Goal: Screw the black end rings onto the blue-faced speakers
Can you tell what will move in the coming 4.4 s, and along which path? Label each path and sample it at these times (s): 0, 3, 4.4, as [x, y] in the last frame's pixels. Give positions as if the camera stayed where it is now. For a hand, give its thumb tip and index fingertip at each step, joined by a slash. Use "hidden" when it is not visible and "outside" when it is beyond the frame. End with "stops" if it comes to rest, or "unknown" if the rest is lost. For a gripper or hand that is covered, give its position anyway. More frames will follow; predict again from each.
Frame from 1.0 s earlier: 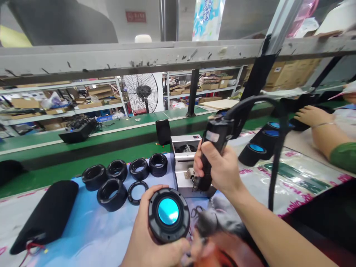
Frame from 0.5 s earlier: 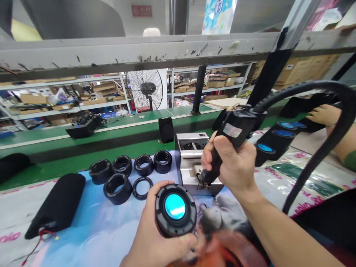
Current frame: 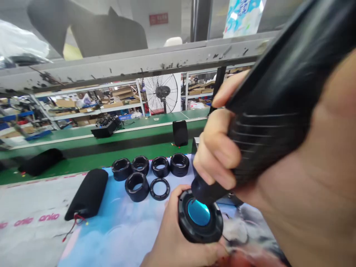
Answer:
black speaker with blue face: [199, 216] [140, 225] hidden
left hand: [233, 254]/[198, 193] [133, 218]/[132, 202] unknown

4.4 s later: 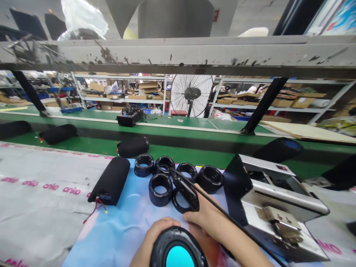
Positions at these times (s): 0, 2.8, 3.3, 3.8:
black speaker with blue face: hidden [179, 266] [181, 265] outside
black corded electric screwdriver: hidden [219, 224] [243, 217] outside
thin black end ring: [182, 201] [198, 227] [212, 212] hidden

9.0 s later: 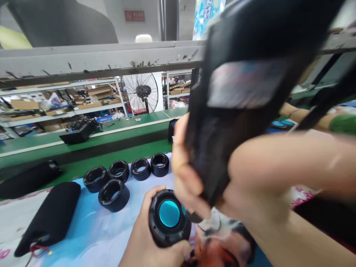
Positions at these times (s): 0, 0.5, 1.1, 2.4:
black corded electric screwdriver: hidden [218, 142] hidden [224, 113]
left hand: [190, 240]/[169, 191] [198, 238]/[164, 190] [192, 252]/[168, 191] [198, 248]/[166, 191]

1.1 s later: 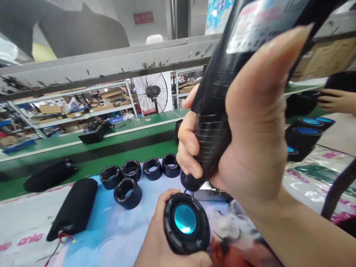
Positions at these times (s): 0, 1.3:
left hand: [212, 261]/[182, 193] [219, 257]/[181, 193]

